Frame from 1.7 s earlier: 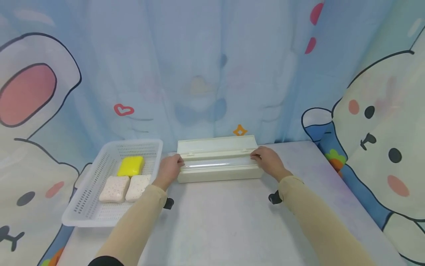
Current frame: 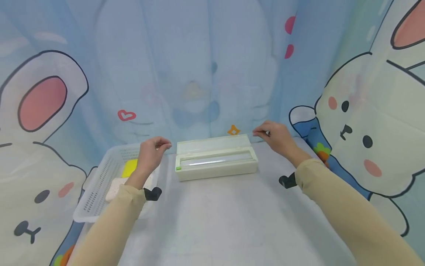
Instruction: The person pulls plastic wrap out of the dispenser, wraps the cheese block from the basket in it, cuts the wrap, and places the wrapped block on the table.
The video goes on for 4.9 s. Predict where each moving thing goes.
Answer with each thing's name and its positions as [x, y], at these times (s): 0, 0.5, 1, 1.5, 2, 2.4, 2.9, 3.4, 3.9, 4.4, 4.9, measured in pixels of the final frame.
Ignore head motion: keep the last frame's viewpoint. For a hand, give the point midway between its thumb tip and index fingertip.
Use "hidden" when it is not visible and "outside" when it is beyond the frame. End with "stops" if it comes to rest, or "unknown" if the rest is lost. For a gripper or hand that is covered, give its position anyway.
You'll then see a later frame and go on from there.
clear plastic wrap sheet: [213, 149] [214, 147] [214, 150] [218, 163] [221, 188] [223, 203] [224, 210] stops
left hand: [184, 145] [179, 142] [175, 145] [176, 170] [183, 214] [192, 239] [196, 253] [195, 255] [197, 256] [200, 256] [201, 256]
right hand: [264, 133] [268, 131] [275, 135] [286, 156] [290, 205] [290, 232] [285, 243] [283, 246] [280, 246] [279, 249] [276, 243]

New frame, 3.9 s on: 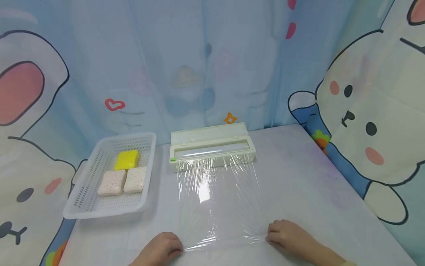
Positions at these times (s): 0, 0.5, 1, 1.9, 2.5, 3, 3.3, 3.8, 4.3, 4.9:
white cheese block with browned underside: [135, 180] [135, 180] [135, 180] [135, 180] [135, 180] [135, 180] [135, 180] [138, 177] [137, 174] [164, 162]
left hand: [194, 249] [197, 250] [198, 249] [188, 232] [139, 176] [151, 163] [155, 172] [157, 178] [152, 171] [175, 157]
right hand: [278, 238] [277, 240] [274, 234] stops

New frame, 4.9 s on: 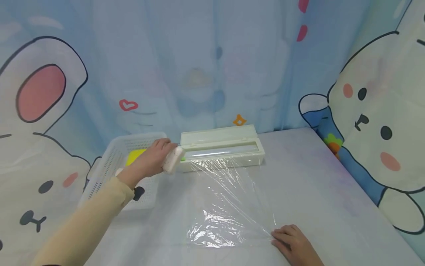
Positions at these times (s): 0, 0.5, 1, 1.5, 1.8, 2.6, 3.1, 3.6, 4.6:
clear plastic wrap sheet: [227, 205] [228, 205] [228, 206] [227, 205] [226, 205] [226, 206] [227, 205] [227, 204] [227, 191]
white cheese block with browned underside: [173, 160] [216, 182] [230, 204] [230, 209] [230, 208] [227, 201] stops
left hand: [184, 157] [226, 175] [245, 198] [245, 205] [246, 205] [206, 244] [203, 240] [203, 235] [205, 202]
right hand: [282, 235] [282, 235] [282, 235] [282, 236] [282, 235] [280, 238] [280, 238] [282, 233] [278, 196]

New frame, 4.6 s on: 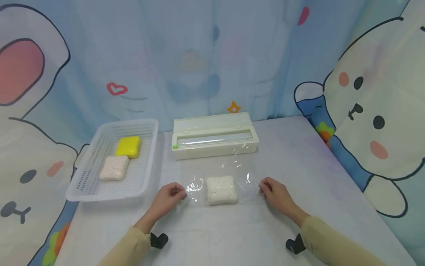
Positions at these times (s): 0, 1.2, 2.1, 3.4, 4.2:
clear plastic wrap sheet: [220, 180] [219, 180] [220, 177] [218, 161] [217, 160]
white cheese block with browned underside: [221, 190] [221, 190] [222, 189] [218, 164] [217, 162]
left hand: [199, 192] [198, 198] [223, 197] [215, 156] [210, 161]
right hand: [271, 184] [266, 185] [242, 196] [239, 153] [238, 152]

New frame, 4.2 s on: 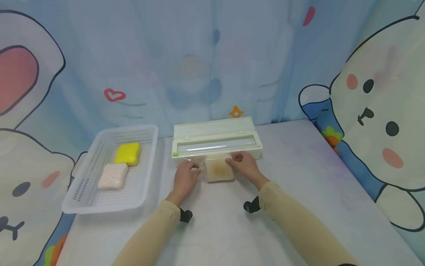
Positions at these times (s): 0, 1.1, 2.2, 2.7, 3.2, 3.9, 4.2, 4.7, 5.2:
clear plastic wrap sheet: [218, 167] [218, 167] [219, 168] [218, 168] [219, 168] [200, 173] stops
white cheese block with browned underside: [219, 169] [218, 168] [218, 170] [208, 161] stops
left hand: [211, 168] [218, 165] [218, 166] [197, 154] [193, 151] stops
right hand: [241, 158] [254, 166] [245, 163] [246, 163] [247, 164] [239, 149] [197, 150] [185, 154] [190, 154]

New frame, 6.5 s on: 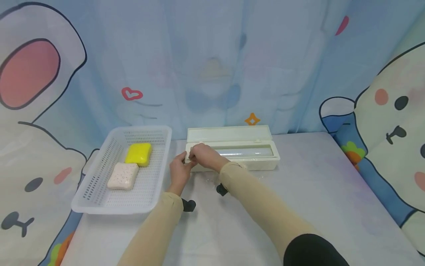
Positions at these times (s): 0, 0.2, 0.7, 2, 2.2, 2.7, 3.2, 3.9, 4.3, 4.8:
green slide cutter: [191, 158] [191, 158] [192, 158] [218, 158] [225, 158] [234, 157] [246, 158] [254, 158] [256, 157] [258, 157]
right hand: [204, 159] [204, 159] [206, 159] [230, 157] [237, 157] [246, 158] [259, 157] [267, 157] stops

